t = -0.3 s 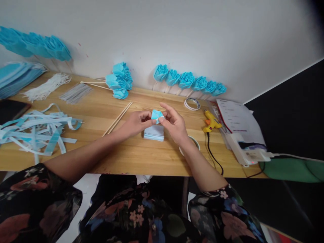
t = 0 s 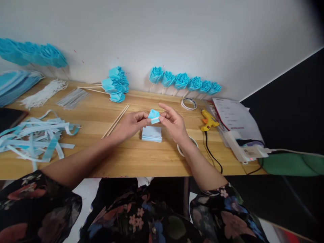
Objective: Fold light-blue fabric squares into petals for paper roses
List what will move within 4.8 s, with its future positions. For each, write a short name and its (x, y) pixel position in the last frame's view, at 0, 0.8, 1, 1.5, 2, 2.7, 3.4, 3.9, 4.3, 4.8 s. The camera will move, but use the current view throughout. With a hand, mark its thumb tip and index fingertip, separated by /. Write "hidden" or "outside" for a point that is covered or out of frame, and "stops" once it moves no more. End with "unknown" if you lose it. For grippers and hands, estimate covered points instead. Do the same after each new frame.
folded light-blue fabric petal: (154, 116) (152, 120) (150, 121) (148, 118) (148, 118) (148, 117) (150, 118) stops
right hand: (158, 117)/(157, 104) (155, 121)/(152, 110) (166, 113)/(162, 105) (184, 126)/(182, 127) (180, 123)/(177, 123) (179, 120)/(177, 123) (160, 121)/(156, 120) (158, 122)/(154, 121) (155, 122)/(152, 123) (161, 118)/(158, 112)

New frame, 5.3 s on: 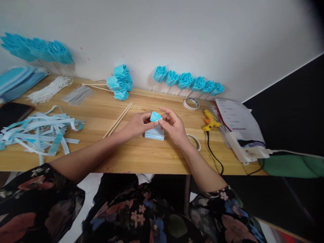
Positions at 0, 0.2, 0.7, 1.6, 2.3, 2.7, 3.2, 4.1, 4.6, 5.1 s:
folded light-blue fabric petal: (155, 117) (157, 115) (159, 117) (156, 117) (156, 117) (156, 116) (158, 118) (192, 152) (184, 152) (154, 119)
white-handled scissors: (191, 140) (191, 140) (191, 140) (191, 140) (191, 140) (191, 140) (191, 140) (192, 134) (187, 131) (187, 131)
left hand: (159, 123)/(157, 124) (157, 120)/(152, 123) (157, 121)/(153, 125) (156, 120)/(152, 126) (157, 120)/(153, 126) (156, 119)/(153, 126) (159, 123)/(155, 129) (188, 151)/(185, 153) (181, 151)/(180, 153) (158, 121)/(156, 126)
right hand: (158, 120)/(158, 109) (159, 119)/(158, 109) (160, 120)/(158, 110) (182, 121)/(179, 119) (177, 121)/(176, 123) (178, 120)/(177, 122) (184, 115)/(183, 117) (192, 116)/(192, 116) (192, 116)/(191, 116) (174, 112)/(169, 114)

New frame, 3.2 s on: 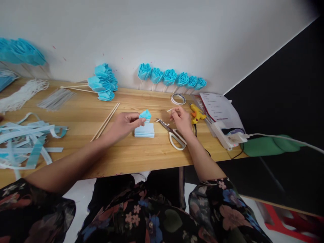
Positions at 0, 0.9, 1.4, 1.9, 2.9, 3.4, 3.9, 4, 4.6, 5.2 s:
folded light-blue fabric petal: (145, 116) (182, 145) (173, 146) (142, 117) (140, 119) (139, 118) (137, 116) (138, 117) (140, 118) (140, 121)
white-handled scissors: (173, 134) (176, 127) stops
left hand: (146, 121)/(143, 127) (178, 145)/(176, 147) (170, 145)/(170, 148) (146, 119)/(145, 124) (143, 121)/(146, 125) (141, 119)/(142, 126) (140, 117)/(139, 123) (141, 118)/(138, 125) (143, 122)/(137, 128) (144, 125)/(141, 128)
right hand: (172, 111)/(171, 112) (180, 111)/(180, 111) (179, 111)/(179, 111) (160, 109)/(156, 111) (149, 119)/(144, 118) (148, 120)/(142, 119) (149, 117)/(142, 108) (147, 117)/(142, 107) (143, 121)/(139, 109) (145, 118)/(141, 109)

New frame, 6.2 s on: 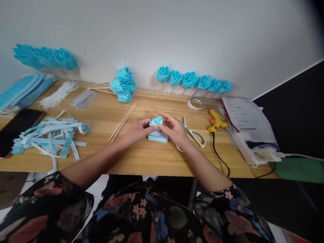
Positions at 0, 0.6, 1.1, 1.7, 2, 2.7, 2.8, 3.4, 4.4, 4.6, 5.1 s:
folded light-blue fabric petal: (156, 122) (158, 121) (157, 122) (157, 123) (153, 126) (156, 128) stops
right hand: (159, 125)/(156, 113) (162, 122)/(158, 112) (159, 126)/(156, 114) (160, 125)/(156, 114) (158, 129)/(152, 116) (160, 128)/(154, 117) (159, 128)/(153, 118) (158, 129)/(153, 118) (157, 128)/(158, 132) stops

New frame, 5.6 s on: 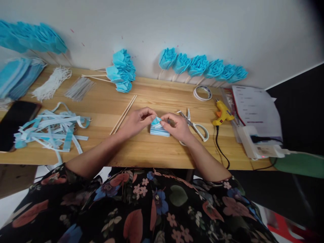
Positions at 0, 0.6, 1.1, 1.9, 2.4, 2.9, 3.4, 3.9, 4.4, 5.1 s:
left hand: (156, 117)/(155, 119) (157, 122)/(153, 125) (158, 122)/(153, 125) (157, 123)/(155, 125) (154, 120)/(152, 123) (156, 123)/(153, 125) stops
right hand: (161, 122)/(160, 123) (162, 118)/(165, 121) (159, 122)/(166, 126) stops

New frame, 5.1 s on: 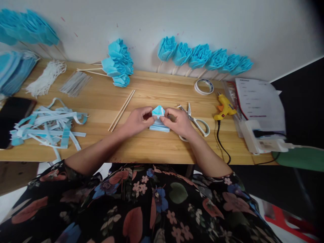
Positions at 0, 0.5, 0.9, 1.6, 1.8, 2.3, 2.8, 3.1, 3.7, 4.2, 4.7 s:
folded light-blue fabric petal: (158, 111) (157, 114) (158, 113) (159, 112) (159, 113) (158, 114) (158, 115) (157, 116) (158, 114) (157, 121) (158, 121)
right hand: (161, 118)/(167, 121) (160, 119)/(167, 121) (160, 119)/(167, 122) (162, 119)/(166, 122) (160, 120)/(167, 122) (162, 119)/(167, 122) (160, 120)/(167, 122) (160, 121)/(167, 123) (162, 117)/(164, 119) (159, 119)/(161, 121) (160, 119)/(160, 120)

